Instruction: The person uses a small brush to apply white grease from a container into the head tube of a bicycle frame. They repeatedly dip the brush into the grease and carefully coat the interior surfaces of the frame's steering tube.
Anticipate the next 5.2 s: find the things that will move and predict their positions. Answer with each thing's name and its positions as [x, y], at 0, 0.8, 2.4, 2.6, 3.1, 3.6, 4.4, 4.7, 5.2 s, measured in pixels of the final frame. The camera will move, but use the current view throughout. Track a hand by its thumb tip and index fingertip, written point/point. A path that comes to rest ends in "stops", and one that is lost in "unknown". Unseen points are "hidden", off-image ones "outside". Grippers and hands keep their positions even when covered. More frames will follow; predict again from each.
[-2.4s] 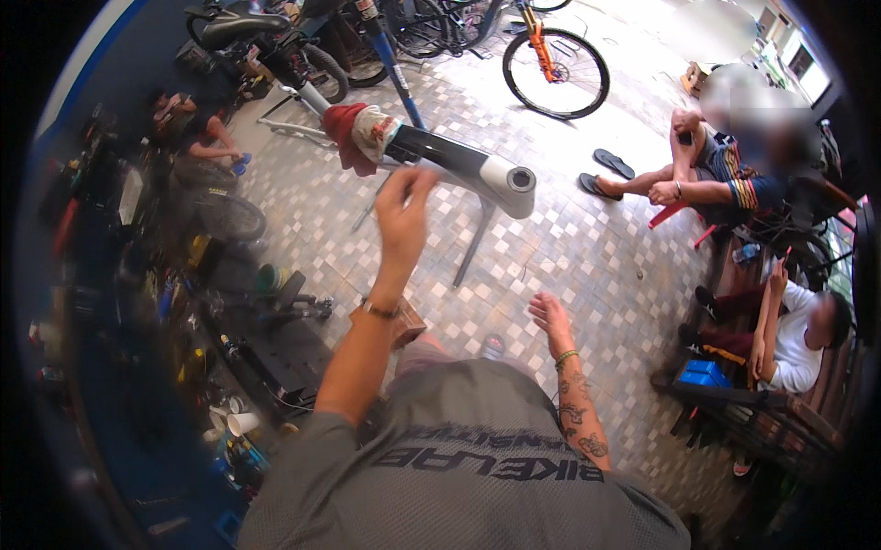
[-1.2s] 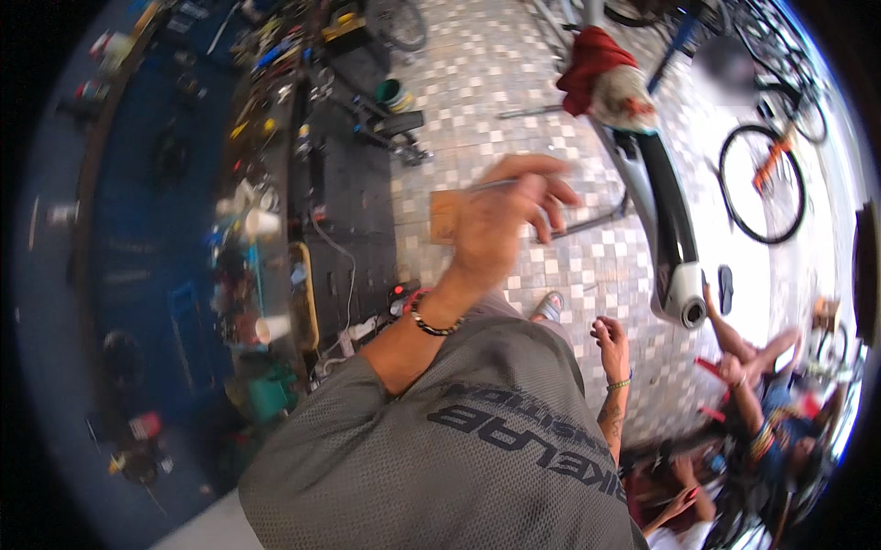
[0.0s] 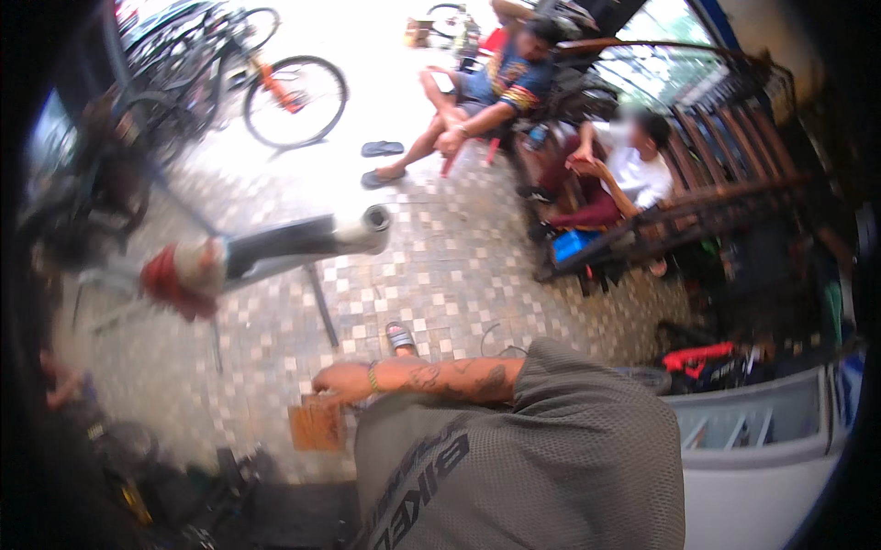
thin black-handled brush: hidden [382, 250] [406, 202] [317, 222] [332, 239] [332, 240] [326, 236] [328, 228] [328, 228]
small jar of white grease: hidden [480, 248] [446, 200] [453, 189] [447, 185] [452, 191] [459, 196] stops
left hand: outside [363, 268]/[341, 233] [409, 209]/[418, 187] [317, 229]/[326, 209] [334, 243]/[341, 227] [334, 240]/[341, 222] [327, 239]/[333, 223] [330, 232]/[335, 216] [330, 232]/[336, 220]
right hand: [325, 410]/[317, 391] [457, 268]/[477, 224] [428, 225]/[447, 174] [432, 211]/[451, 169] [428, 206]/[446, 165] [432, 212]/[451, 171] [440, 216]/[459, 178] stops

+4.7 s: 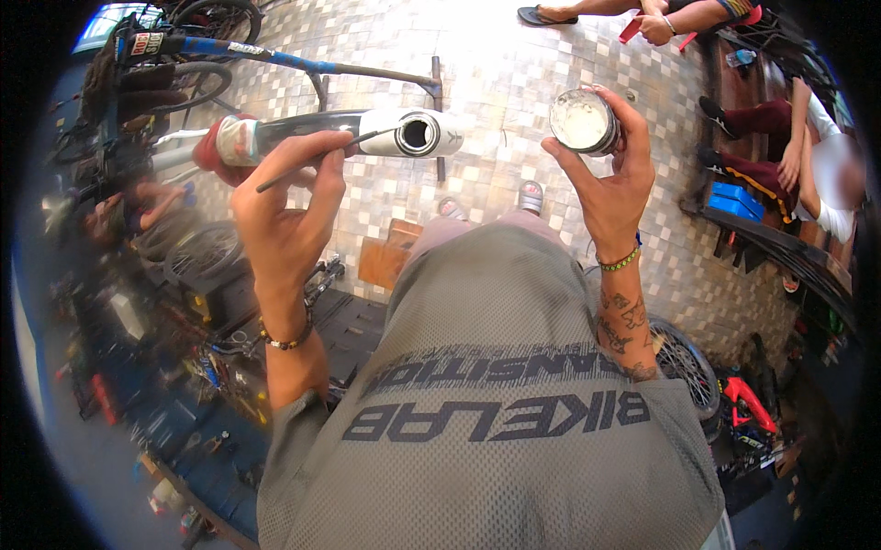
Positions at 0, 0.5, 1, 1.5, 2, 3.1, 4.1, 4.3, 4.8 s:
thin black-handled brush: [328, 155] [329, 154] [329, 157] [329, 157] [330, 151] [341, 135] [489, 163] [324, 161] [356, 169]
small jar of white grease: [584, 121] [586, 120] [590, 119] [592, 122] [595, 124] [598, 126] [556, 138] [561, 135] [561, 123]
left hand: [334, 158]/[341, 135] [333, 159]/[343, 140] [332, 161]/[345, 145] [343, 160]/[353, 145] [331, 154]/[341, 143] [347, 138]/[367, 121] [481, 165]/[507, 144] [329, 162]/[337, 140] [353, 168]/[358, 148]
right hand: [544, 142]/[593, 93] [547, 139]/[597, 91] [556, 139]/[602, 89] [553, 141]/[600, 94] [557, 144]/[602, 97] [560, 146]/[607, 101] [527, 164]/[566, 103] [534, 157]/[570, 100] [529, 149]/[567, 90]

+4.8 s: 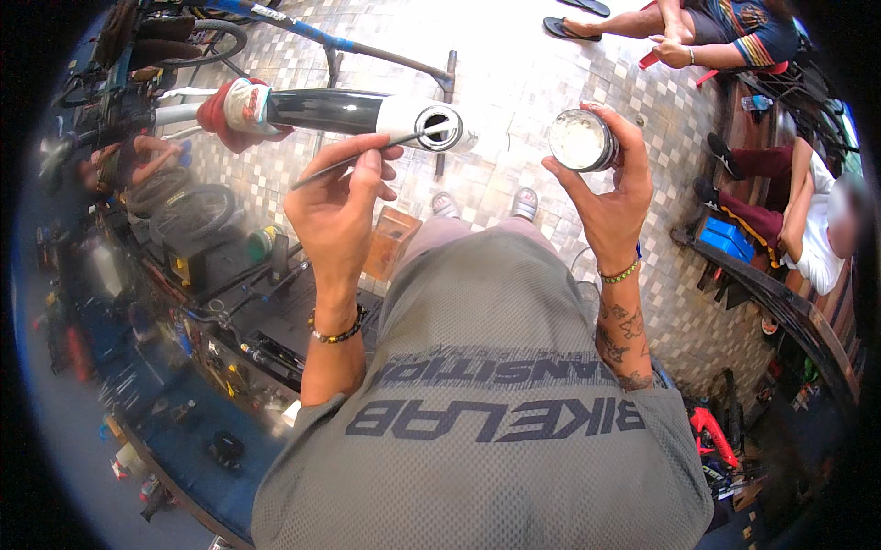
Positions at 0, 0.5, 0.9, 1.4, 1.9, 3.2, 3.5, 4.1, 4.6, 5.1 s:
thin black-handled brush: [369, 153] [359, 150] [348, 141] [364, 138] [359, 133] [368, 120] [364, 122] [340, 122] [366, 129] [350, 124]
small jar of white grease: [581, 140] [585, 146] [584, 147] [585, 146] [585, 148] [595, 154] stops
left hand: [367, 151]/[375, 132] [355, 149]/[365, 131] [356, 138]/[364, 121] [365, 136]/[378, 125] [360, 131]/[373, 118] [378, 125]/[394, 118] [365, 123]/[377, 114] [348, 124]/[362, 117] [373, 133]/[389, 126] [356, 123]/[370, 112]
right hand: [544, 160]/[594, 109] [548, 165]/[596, 116] [549, 167]/[596, 118] [549, 165]/[597, 118] [550, 168]/[596, 120] [557, 171]/[606, 127] stops

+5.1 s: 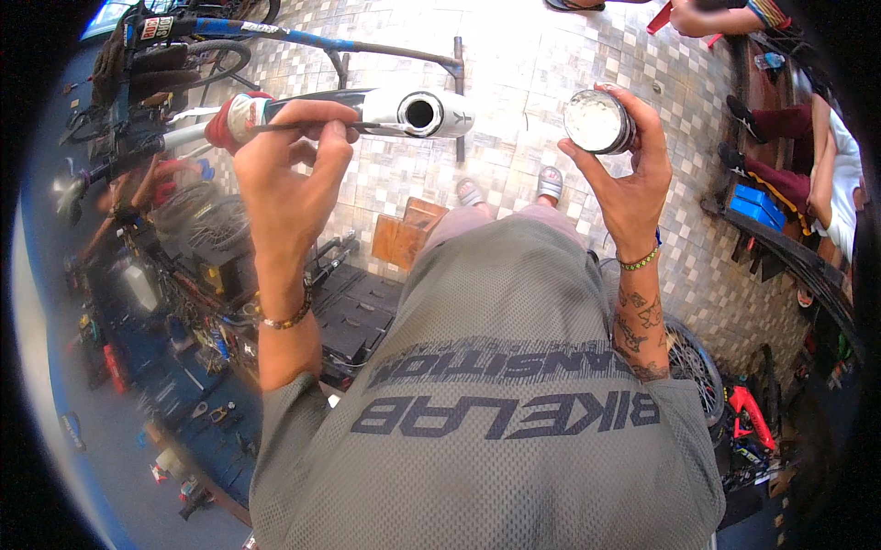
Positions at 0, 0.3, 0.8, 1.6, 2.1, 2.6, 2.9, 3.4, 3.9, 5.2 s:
thin black-handled brush: [332, 124] [326, 120] [321, 128] [327, 105] [343, 116] [357, 125] [348, 123] [346, 115] [344, 114] [353, 110]
small jar of white grease: [597, 122] [598, 121] [595, 121] [595, 121] [596, 124] [596, 124] [592, 122] [587, 125] [584, 127] [580, 130]
left hand: [337, 122]/[349, 109] [333, 122]/[345, 111] [331, 129]/[345, 117] [336, 106]/[349, 92] [355, 115]/[367, 102] [364, 127]/[380, 114] [356, 130]/[373, 116] [352, 119]/[366, 108] [347, 117]/[360, 104] [357, 113]/[368, 96]

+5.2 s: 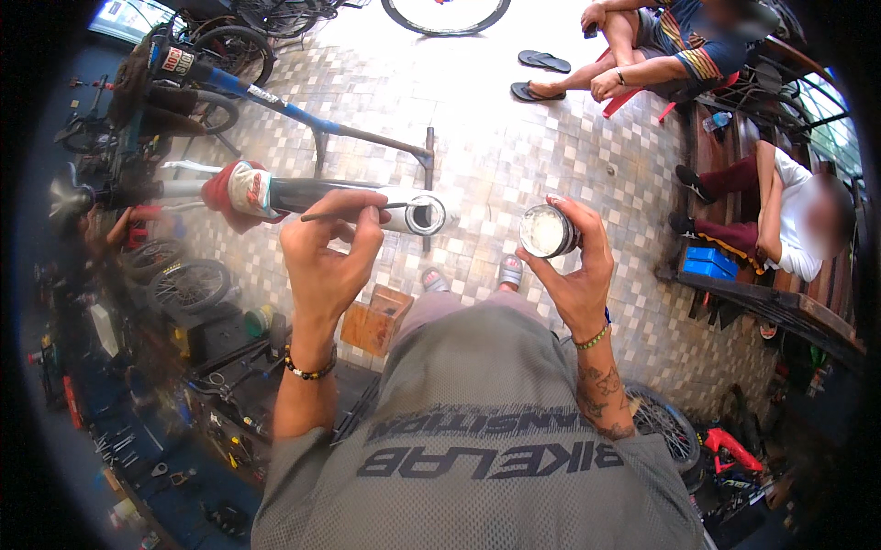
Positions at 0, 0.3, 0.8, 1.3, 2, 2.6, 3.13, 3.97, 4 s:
thin black-handled brush: [365, 209] [361, 205] [371, 214] [359, 216] [419, 248] [422, 233] [357, 263] [376, 253] [374, 251]
small jar of white grease: [548, 231] [548, 230] [548, 229] [543, 230] [535, 232] [512, 238] [546, 229] stops
left hand: [368, 212]/[379, 198] [366, 209]/[375, 195] [380, 218]/[391, 208] [366, 215]/[380, 210] [421, 249]/[440, 236] [418, 236]/[430, 228] [349, 267]/[369, 251] [372, 254]/[394, 241] [371, 252]/[394, 239]

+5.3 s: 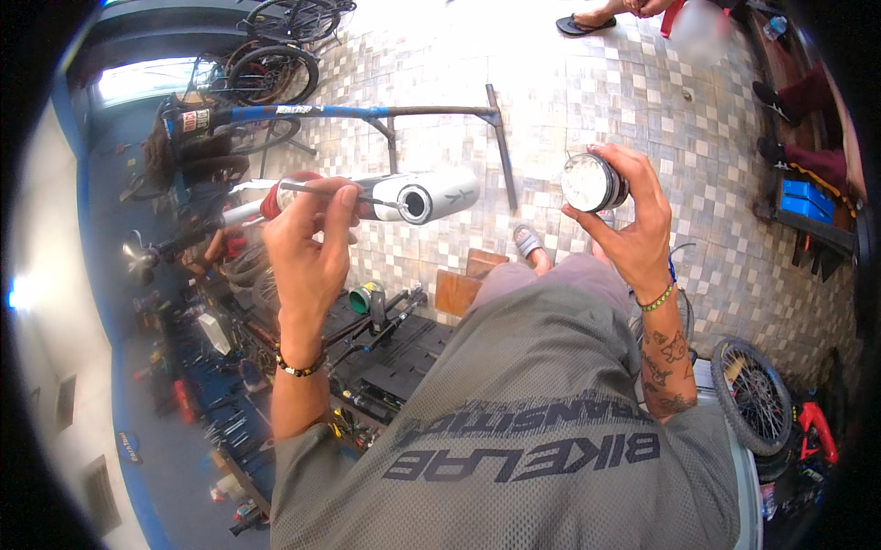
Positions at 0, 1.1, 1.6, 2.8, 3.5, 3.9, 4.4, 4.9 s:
thin black-handled brush: [344, 195] [299, 206] [297, 211] [258, 248] [288, 300] [292, 237] [389, 192] [380, 187]
small jar of white grease: [592, 183] [518, 171] [444, 265] [432, 211] [410, 255] [503, 264] [546, 300] [554, 313]
left hand: [350, 191]/[353, 188] [272, 213]/[293, 196] [280, 212]/[296, 200] [250, 256]/[253, 242] [299, 294]/[284, 301] [294, 240]/[295, 235] [386, 195]/[395, 192] [382, 192]/[391, 187]
right hand: [571, 207]/[595, 148] [486, 207]/[516, 140] [424, 286]/[458, 237] [485, 197]/[408, 188] [461, 263]/[401, 213] [568, 287]/[495, 233] [600, 321]/[535, 280] [610, 343]/[541, 290]

